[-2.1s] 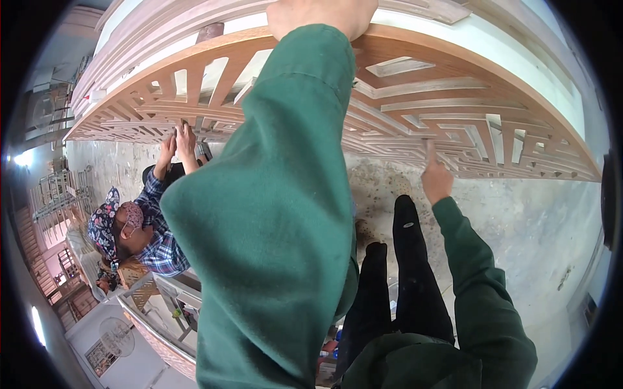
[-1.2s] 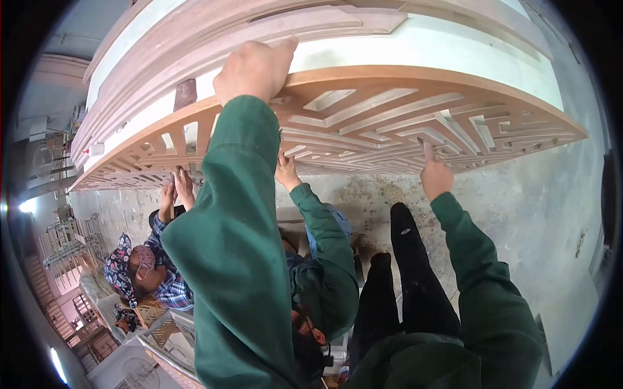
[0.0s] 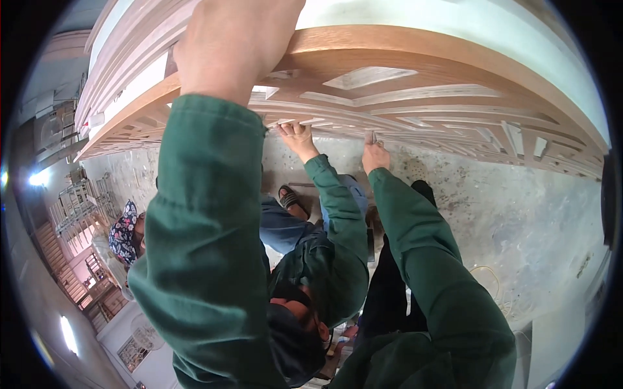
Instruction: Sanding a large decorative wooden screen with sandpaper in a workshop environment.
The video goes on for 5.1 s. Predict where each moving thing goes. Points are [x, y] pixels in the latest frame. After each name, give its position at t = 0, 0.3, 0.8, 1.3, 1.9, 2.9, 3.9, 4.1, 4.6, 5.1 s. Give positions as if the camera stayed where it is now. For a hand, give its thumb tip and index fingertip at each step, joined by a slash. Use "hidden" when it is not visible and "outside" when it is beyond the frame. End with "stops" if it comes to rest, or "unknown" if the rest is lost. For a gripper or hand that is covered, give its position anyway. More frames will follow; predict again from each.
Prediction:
flat sandpaper-covered sanding stick: [370, 139] [382, 136] [542, 189] hidden [511, 40] [500, 45] [507, 45] [507, 43] [502, 40] [516, 59]
left hand: outside outside [371, 33]/[309, 8] unknown
right hand: [369, 149]/[368, 133] [381, 148]/[379, 128] [530, 214]/[542, 179] unknown

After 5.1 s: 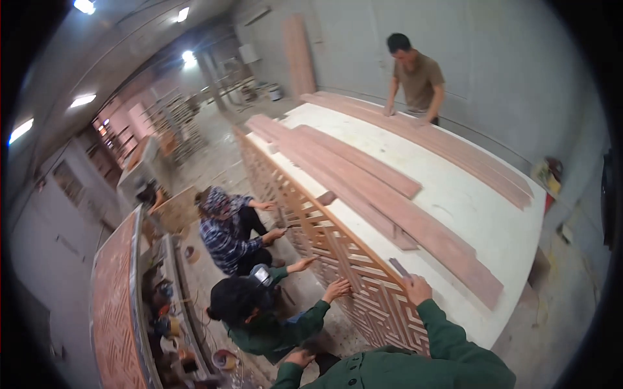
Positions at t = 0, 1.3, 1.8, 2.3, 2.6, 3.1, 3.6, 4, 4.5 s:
flat sandpaper-covered sanding stick: [400, 269] [408, 270] [407, 266] [398, 266] [397, 269] [403, 265] [363, 282] [371, 287] [329, 269]
left hand: [314, 357]/[309, 352] [317, 344]/[316, 346] [311, 374]/[311, 374] [303, 380]/[299, 380] [306, 388]/[306, 388] [303, 368]/[306, 372] [367, 293]/[365, 287] [377, 293]/[382, 293] [330, 274]/[333, 282]
right hand: [407, 279]/[410, 281] [409, 279]/[412, 281] [412, 275]/[415, 276] [408, 275]/[412, 278] [406, 278]/[409, 280] [408, 278]/[414, 271] [379, 301]/[380, 290] [379, 306]/[386, 290] [376, 240]/[379, 234]

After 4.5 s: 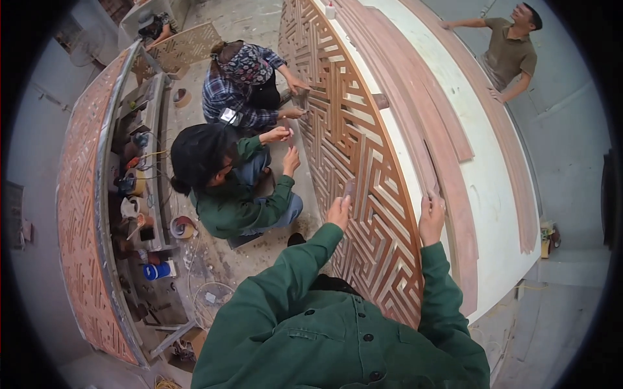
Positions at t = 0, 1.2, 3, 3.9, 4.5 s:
flat sandpaper-covered sanding stick: [349, 191] [357, 161] [357, 168] [357, 170] [359, 176]
left hand: [348, 199]/[345, 207] [359, 160]/[352, 165] [357, 172]/[349, 176] [354, 175]/[345, 178] [357, 182]/[351, 186]
right hand: [425, 200]/[427, 192] [398, 188]/[405, 186] stops

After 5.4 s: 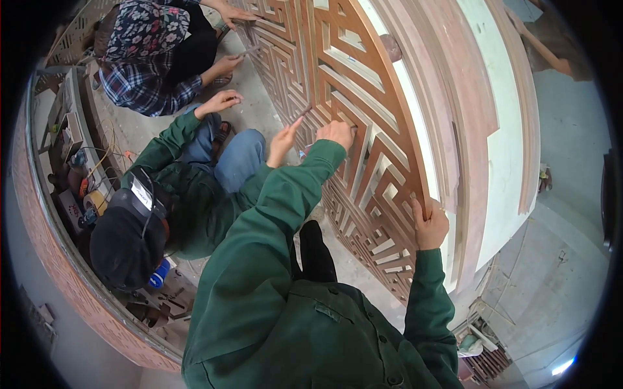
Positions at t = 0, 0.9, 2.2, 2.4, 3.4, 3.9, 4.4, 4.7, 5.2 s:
flat sandpaper-covered sanding stick: [352, 129] [344, 121] [349, 134] hidden hidden [354, 134] [356, 133] [357, 154] [343, 193]
left hand: [354, 130]/[343, 133] [349, 136]/[348, 137] [343, 139]/[342, 139] [347, 130]/[345, 130] [348, 130]/[347, 131] [349, 148]/[346, 148] [352, 144]/[349, 146] [349, 160]/[346, 163] [340, 199]/[334, 200]

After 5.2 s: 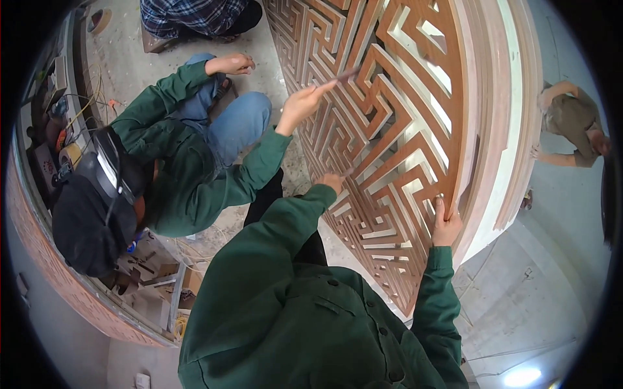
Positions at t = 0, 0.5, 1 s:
flat sandpaper-covered sanding stick: [348, 173] [334, 201] [356, 245]
left hand: [344, 179]/[336, 179] [324, 212]/[324, 207] [345, 257]/[349, 245]
right hand: [440, 201]/[443, 198] [448, 203]/[458, 193] [381, 287]/[384, 272]

